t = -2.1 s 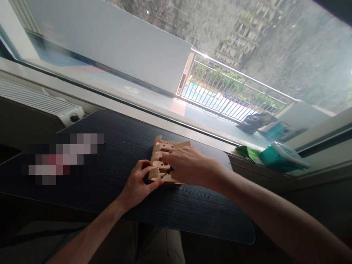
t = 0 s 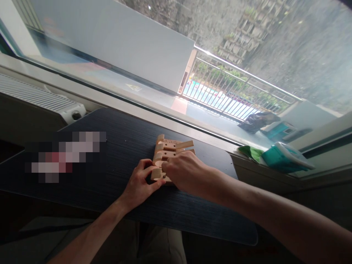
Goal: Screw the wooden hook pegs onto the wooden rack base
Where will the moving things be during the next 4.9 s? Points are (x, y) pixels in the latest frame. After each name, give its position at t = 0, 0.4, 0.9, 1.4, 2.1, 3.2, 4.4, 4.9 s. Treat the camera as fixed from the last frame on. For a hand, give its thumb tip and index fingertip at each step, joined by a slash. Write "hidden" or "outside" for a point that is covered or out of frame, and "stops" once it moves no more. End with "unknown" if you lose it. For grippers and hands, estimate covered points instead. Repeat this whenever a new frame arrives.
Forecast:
wooden hook peg: (162, 176) (165, 177) (164, 177) (156, 175) (160, 175) (162, 176) (170, 177) (171, 176)
right hand: (170, 171)/(171, 176) (171, 172)/(167, 173) (170, 172)/(173, 174) (166, 173)/(164, 180) (169, 171)/(169, 177) (166, 169)/(168, 172) (183, 163)/(185, 167) (193, 171)/(186, 167)

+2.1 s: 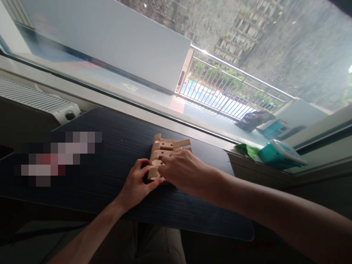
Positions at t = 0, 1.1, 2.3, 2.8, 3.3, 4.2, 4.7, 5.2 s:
black-handled screwdriver: hidden hidden (180, 164) (182, 166) (197, 167) (198, 169) (213, 172) (195, 207)
wooden hook peg: (157, 175) (159, 176) (167, 176) (168, 175) (169, 175) (170, 175) stops
right hand: (166, 169)/(166, 175) (162, 168)/(165, 171) (180, 162)/(182, 166) (190, 169)/(183, 166) (192, 171)/(191, 169) (191, 175)/(190, 172) (202, 172)/(197, 170) (196, 198)/(190, 188)

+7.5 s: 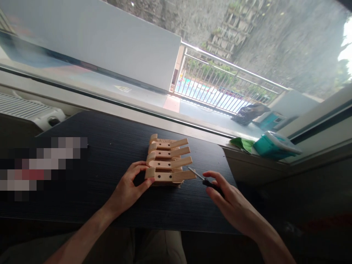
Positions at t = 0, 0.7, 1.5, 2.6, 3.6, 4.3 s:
black-handled screwdriver: (205, 180) (178, 173) (172, 172) hidden (173, 174) (159, 171)
right hand: (208, 187)/(203, 177) (184, 173)/(186, 179) (180, 172)/(185, 178) (174, 169)/(178, 177) (174, 165)/(181, 172) (162, 167)/(169, 172)

